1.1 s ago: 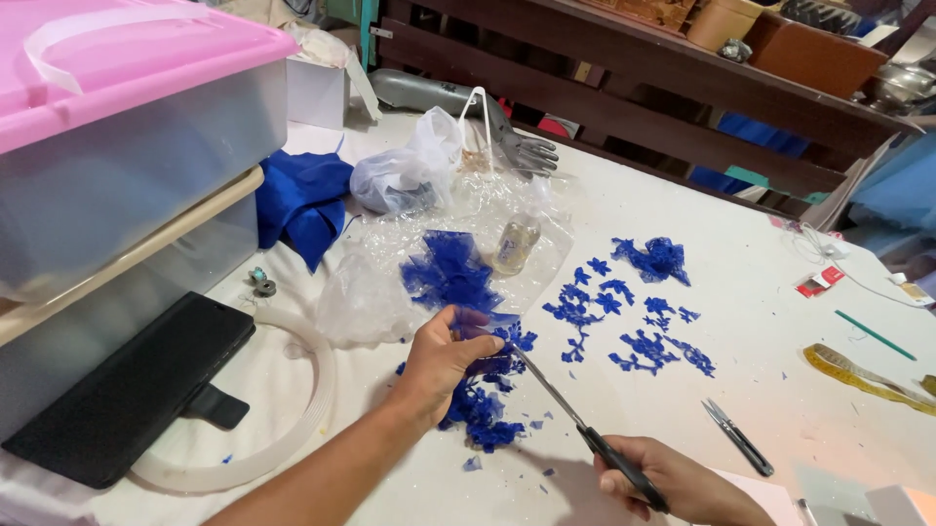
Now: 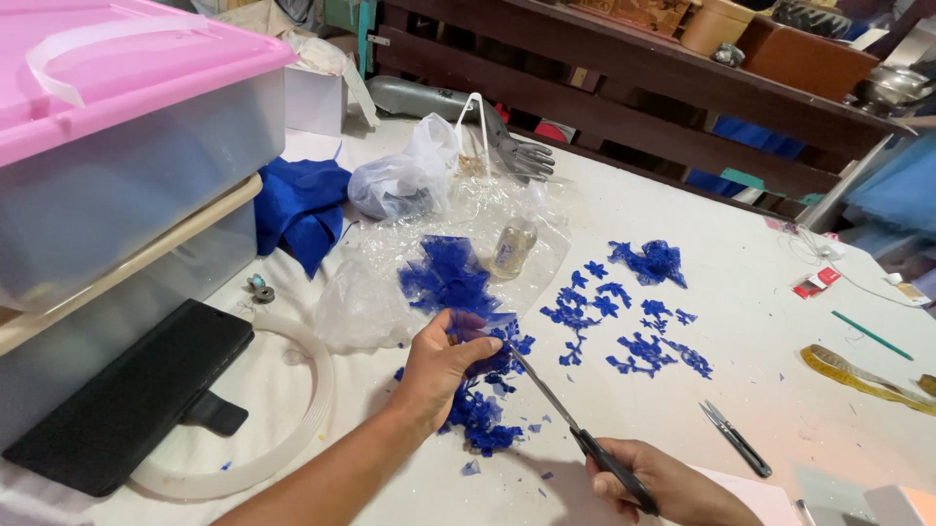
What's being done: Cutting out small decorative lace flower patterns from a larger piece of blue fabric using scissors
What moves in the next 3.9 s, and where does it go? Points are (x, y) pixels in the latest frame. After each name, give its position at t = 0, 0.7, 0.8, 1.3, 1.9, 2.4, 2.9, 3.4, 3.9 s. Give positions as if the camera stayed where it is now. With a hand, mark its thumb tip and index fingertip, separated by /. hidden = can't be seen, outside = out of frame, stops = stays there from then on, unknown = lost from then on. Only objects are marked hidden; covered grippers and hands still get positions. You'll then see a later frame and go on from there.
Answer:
black-handled scissors: (581, 434) (574, 433) (572, 434) (575, 435) (578, 431) (575, 431) (564, 423) (560, 423) (554, 419)
blue lace fabric piece: (490, 343) (495, 354) (495, 348) (492, 353) (490, 366) (491, 368) (501, 376) stops
left hand: (500, 343)/(480, 326) (501, 327)/(505, 328) (500, 340)/(492, 327) (504, 359)/(494, 327) (510, 361)/(496, 350) (511, 358)/(498, 350) (516, 363)/(507, 356) (522, 364)/(510, 358) (522, 365)/(514, 357)
right hand: (581, 476)/(584, 479) (568, 477)/(573, 481) (565, 477)/(573, 482) (569, 478)/(583, 483) (568, 481)/(588, 480) (561, 477)/(591, 485) (543, 473)/(576, 471) (544, 461)/(556, 468) (548, 460)/(546, 467)

